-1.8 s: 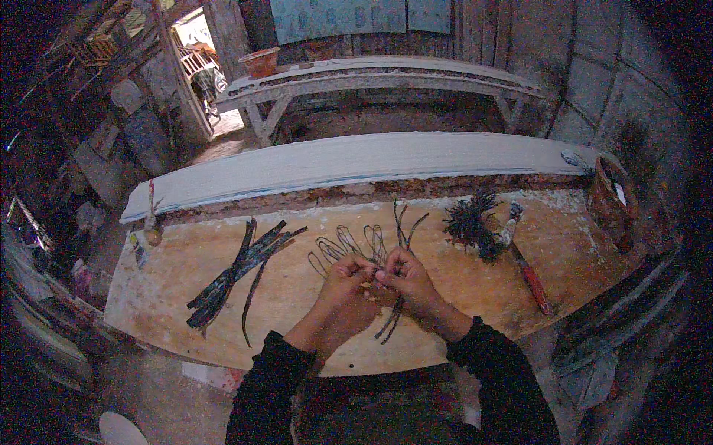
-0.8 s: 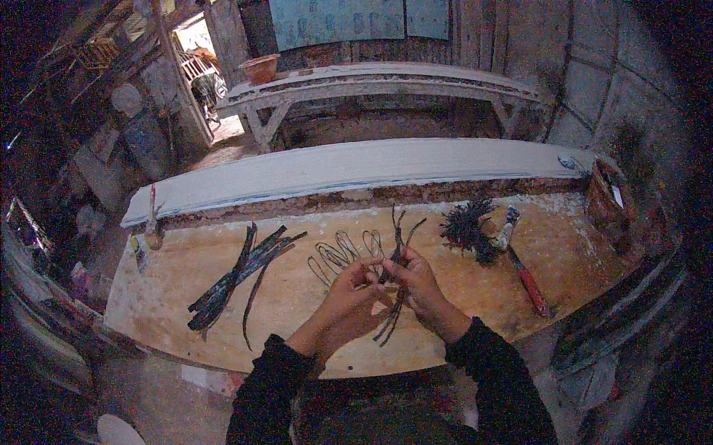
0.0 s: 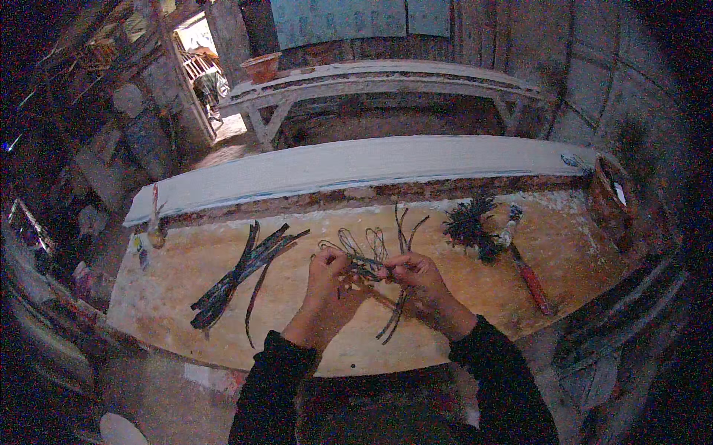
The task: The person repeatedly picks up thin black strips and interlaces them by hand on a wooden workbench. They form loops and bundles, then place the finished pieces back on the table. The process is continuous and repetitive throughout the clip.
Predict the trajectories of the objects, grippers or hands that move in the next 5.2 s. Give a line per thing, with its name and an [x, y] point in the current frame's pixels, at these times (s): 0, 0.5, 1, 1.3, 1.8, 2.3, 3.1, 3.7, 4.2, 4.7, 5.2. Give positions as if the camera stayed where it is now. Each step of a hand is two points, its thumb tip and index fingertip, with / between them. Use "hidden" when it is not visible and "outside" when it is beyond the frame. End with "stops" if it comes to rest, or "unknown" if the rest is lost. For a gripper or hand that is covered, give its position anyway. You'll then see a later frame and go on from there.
thin black looped strip: [368, 264] [403, 274] [363, 263] [350, 276] [398, 277] [374, 255] [386, 263] [370, 257] [362, 281] [400, 275] [355, 266]
left hand: [356, 264]/[351, 260] [393, 309]/[387, 304] [351, 254]/[345, 252] [345, 255]/[341, 256] [388, 308]/[384, 299] [358, 258]/[350, 260] [373, 280]/[372, 281] [351, 258]/[346, 260] [354, 259]/[352, 259] [397, 300]/[392, 298] [348, 248]/[346, 249]
right hand: [389, 270]/[382, 262] [404, 253]/[404, 238] [383, 279]/[382, 269] [367, 319]/[363, 311] [399, 254]/[403, 251] [400, 257]/[402, 253] [394, 258]/[401, 255] [390, 260]/[395, 257] [369, 304]/[371, 301] [400, 248]/[401, 241] [369, 298]/[365, 291]

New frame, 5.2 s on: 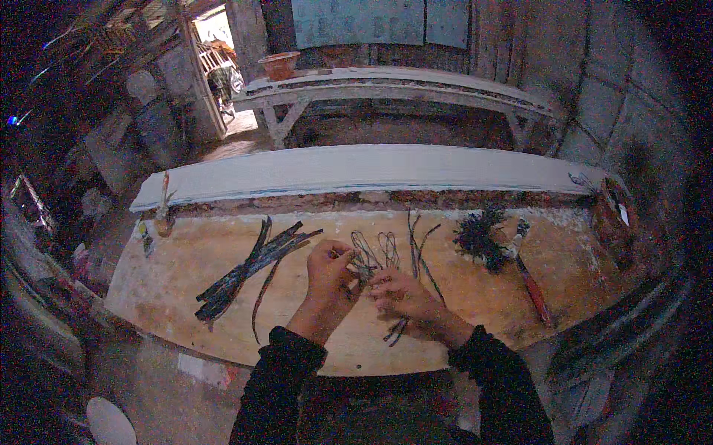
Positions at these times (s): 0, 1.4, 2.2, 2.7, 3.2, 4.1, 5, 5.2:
thin black looped strip: [362, 270] [369, 268] [372, 284] [397, 271] [400, 274] [359, 272] [359, 264] hidden
long flat black strip: [416, 270] [416, 270] [416, 270] [416, 270] [416, 270] hidden [405, 285] [393, 287]
left hand: [356, 252]/[354, 253] [362, 256]/[355, 258] [362, 258]/[360, 256] [376, 282]/[377, 282] [398, 297]/[391, 299] [343, 246]/[340, 248] [338, 244]/[333, 231] [384, 284]/[383, 271]
right hand: [374, 302]/[371, 295] [386, 285]/[389, 282] [378, 315]/[381, 311] [405, 258]/[411, 254] [407, 253]/[408, 250] [377, 301]/[383, 298] [417, 277]/[415, 272] [412, 278]/[411, 268]

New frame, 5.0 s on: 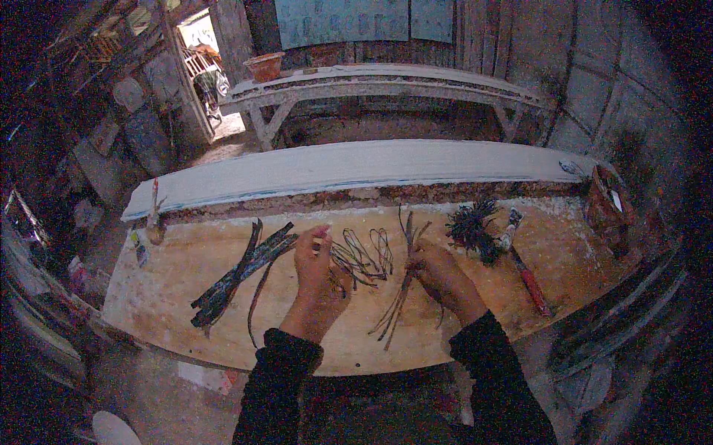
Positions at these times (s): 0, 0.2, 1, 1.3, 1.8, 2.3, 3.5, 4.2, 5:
long flat black strip: [405, 278] [395, 278] [399, 268] [388, 256] [394, 237] [377, 187] [371, 224] [362, 229] [350, 234]
left hand: [333, 242]/[327, 230] [380, 281]/[379, 268] [378, 282]/[386, 273] [342, 255]/[347, 245] [328, 247]/[326, 241] [352, 254]/[355, 255] [374, 265]/[375, 263] [370, 263]/[371, 264] [368, 265]/[369, 267]
right hand: [413, 273]/[412, 267] [408, 274]/[407, 264] [399, 279]/[397, 265] [413, 256]/[421, 264] [455, 228]/[451, 236] [411, 237]/[408, 233] [374, 260]/[376, 261] [372, 262]/[375, 258] [370, 272]/[375, 265]

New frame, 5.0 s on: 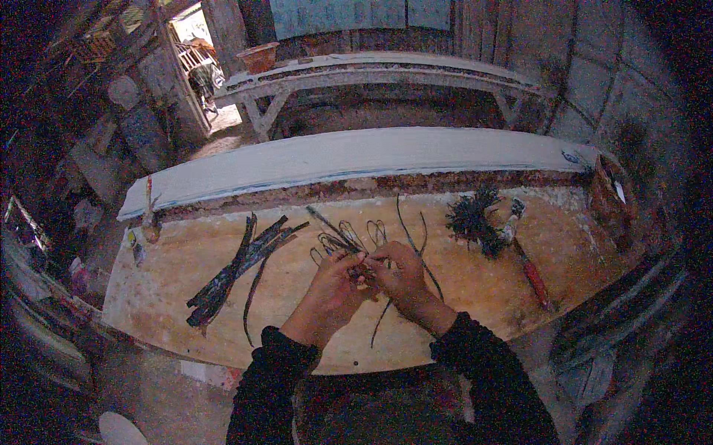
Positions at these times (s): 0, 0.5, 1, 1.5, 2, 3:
long flat black strip: [338, 231] [324, 231] [336, 225] [346, 228] [351, 221] [388, 234]
left hand: [365, 259]/[365, 260] [362, 254]/[362, 255] [361, 254]/[352, 257] [361, 255]/[355, 257] [358, 250]/[356, 254] [359, 259]/[353, 245]

